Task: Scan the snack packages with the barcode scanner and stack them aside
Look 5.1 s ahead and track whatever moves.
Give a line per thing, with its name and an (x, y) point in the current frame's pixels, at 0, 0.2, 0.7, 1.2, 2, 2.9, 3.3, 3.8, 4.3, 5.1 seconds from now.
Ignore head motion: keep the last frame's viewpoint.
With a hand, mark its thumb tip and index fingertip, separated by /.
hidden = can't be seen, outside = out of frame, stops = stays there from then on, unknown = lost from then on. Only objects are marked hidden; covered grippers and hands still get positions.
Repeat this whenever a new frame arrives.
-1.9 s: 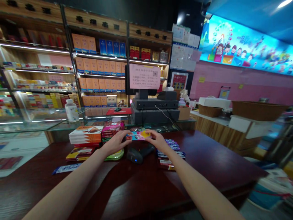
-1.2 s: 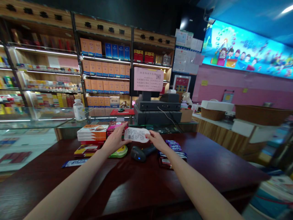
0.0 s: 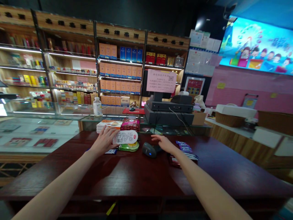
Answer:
colorful oval snack package: (125, 137) (123, 137) (119, 136) (119, 136) (119, 137) (117, 139) (117, 139) (120, 139) (119, 139) (109, 137)
black barcode scanner: (152, 150) (152, 150) (149, 149) (136, 144) (129, 145) (149, 148) stops
left hand: (118, 143)/(121, 131) (116, 143)/(118, 132) (111, 143)/(114, 131) (110, 144)/(114, 131) (111, 144)/(115, 132) (108, 145)/(111, 133) (108, 145)/(111, 133) (110, 145)/(114, 132) (109, 144)/(113, 132) (98, 142)/(102, 140)
right hand: (159, 145)/(151, 138) (163, 153)/(152, 142) (156, 153)/(148, 143) (143, 148)/(137, 135) (137, 149)/(129, 137) (156, 152)/(148, 141) (157, 152)/(150, 140) (149, 137)/(145, 132) (129, 132)/(127, 138) (118, 139)/(119, 139)

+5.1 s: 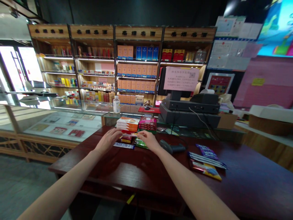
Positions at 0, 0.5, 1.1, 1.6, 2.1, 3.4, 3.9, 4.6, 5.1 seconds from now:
colorful oval snack package: (130, 133) (130, 133) (129, 131) (135, 135) (144, 139) (147, 140) (149, 140) stops
left hand: (120, 136)/(123, 134) (118, 138)/(121, 136) (117, 134)/(121, 133) (124, 138)/(128, 136) (135, 140)/(138, 140) (141, 142)/(143, 136) (159, 138)/(160, 133) (190, 147)/(189, 144) (193, 152)/(192, 152)
right hand: (138, 135)/(138, 135) (135, 136)/(134, 132) (134, 133)/(134, 130) (140, 139)/(142, 135) (150, 143)/(149, 138) (155, 142)/(153, 136) (180, 144)/(177, 139) (207, 153)/(203, 150) (209, 157)/(205, 156)

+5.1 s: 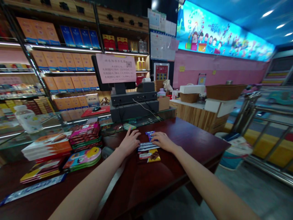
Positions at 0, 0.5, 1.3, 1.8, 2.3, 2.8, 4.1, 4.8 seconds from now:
black barcode scanner: (111, 152) (111, 152) (111, 152) (111, 152) (111, 152) (114, 153) (92, 155) (91, 156)
long blue-and-white snack packet: (148, 144) (141, 136) (103, 143) (81, 153) (71, 159) (67, 158) (61, 154) (62, 153)
left hand: (140, 145)/(140, 145) (133, 135)/(133, 136) (99, 149)/(103, 138) (79, 154)/(83, 148) (61, 162)/(67, 155) (57, 163)/(64, 157) (51, 158)/(57, 153) (50, 158)/(56, 152)
right hand: (153, 143)/(151, 143) (147, 135)/(146, 136) (113, 138)/(111, 140) (93, 144)/(92, 147) (96, 145)/(94, 147) (127, 150)/(116, 144) (107, 156)/(95, 142) (106, 157)/(95, 142)

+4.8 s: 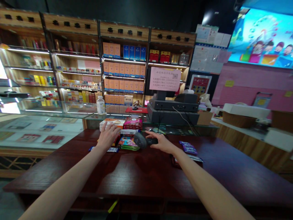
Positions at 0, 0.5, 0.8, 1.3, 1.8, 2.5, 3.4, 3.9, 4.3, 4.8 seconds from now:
black barcode scanner: (144, 141) (153, 145) stops
long blue-and-white snack packet: (127, 131) (128, 133) (130, 134) (133, 134) (137, 136) (134, 137) (113, 144) (105, 148) stops
left hand: (118, 132)/(120, 130) (119, 134)/(120, 131) (121, 135)/(123, 132) (124, 135)/(126, 132) (127, 136)/(130, 133) (128, 139)/(129, 130) (103, 144)/(105, 141) (96, 148)/(99, 145) (95, 148)/(96, 148) (94, 149)/(97, 148)
right hand: (152, 146)/(146, 132) (161, 149)/(153, 137) (161, 149)/(153, 137) (157, 142)/(151, 132) (148, 140)/(145, 137) (145, 135)/(144, 136) (124, 145)/(123, 141) (117, 150)/(117, 147) (116, 149)/(116, 148) (116, 151)/(116, 150)

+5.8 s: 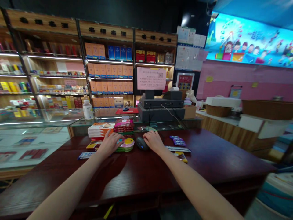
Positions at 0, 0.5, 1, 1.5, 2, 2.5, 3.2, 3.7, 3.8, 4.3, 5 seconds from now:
long blue-and-white snack packet: (178, 149) (178, 149) (178, 149) (174, 146) (170, 140) (157, 135) (135, 136) (127, 136) (127, 136) (124, 137) (122, 137)
left hand: (123, 142)/(124, 139) (145, 140)/(146, 138) (162, 144)/(163, 142) (168, 146)/(168, 144) (163, 141)/(163, 139) (145, 137)/(147, 134) (127, 137)/(128, 135) (119, 140)/(121, 132) (118, 140)/(120, 133) (113, 139)/(116, 136) (110, 140)/(112, 137)
right hand: (144, 139)/(144, 139) (163, 139)/(162, 139) (173, 145)/(172, 145) (173, 145)/(171, 143) (168, 142)/(166, 137) (162, 140)/(160, 133) (144, 135)/(143, 136) (138, 133)/(138, 135) (137, 133)/(137, 135) (141, 134)/(140, 134) (153, 148)/(146, 138)

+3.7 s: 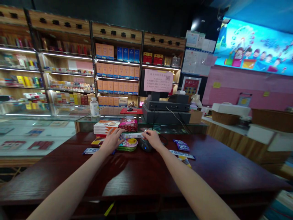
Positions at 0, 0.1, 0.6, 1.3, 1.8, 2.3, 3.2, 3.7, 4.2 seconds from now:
black barcode scanner: (147, 145) (147, 145) (147, 145) (148, 145) (146, 140) (140, 140) (145, 142) stops
long blue-and-white snack packet: (132, 136) (132, 135) (129, 136) (127, 136) (125, 134) (123, 134) (122, 134) (123, 136) (124, 135)
left hand: (124, 139)/(126, 131) (122, 138)/(125, 132) (118, 137)/(121, 135) (115, 138)/(117, 135) (111, 136)/(114, 133) (109, 135)/(112, 132) (109, 135)/(112, 132) (109, 137)/(113, 134) (111, 138)/(114, 134)
right hand: (142, 133)/(142, 136) (142, 133)/(142, 136) (145, 135)/(144, 135) (156, 150)/(149, 139) (154, 145)/(147, 135) (148, 145)/(141, 130) (152, 146)/(145, 132) (154, 149)/(148, 138) (148, 140)/(143, 132)

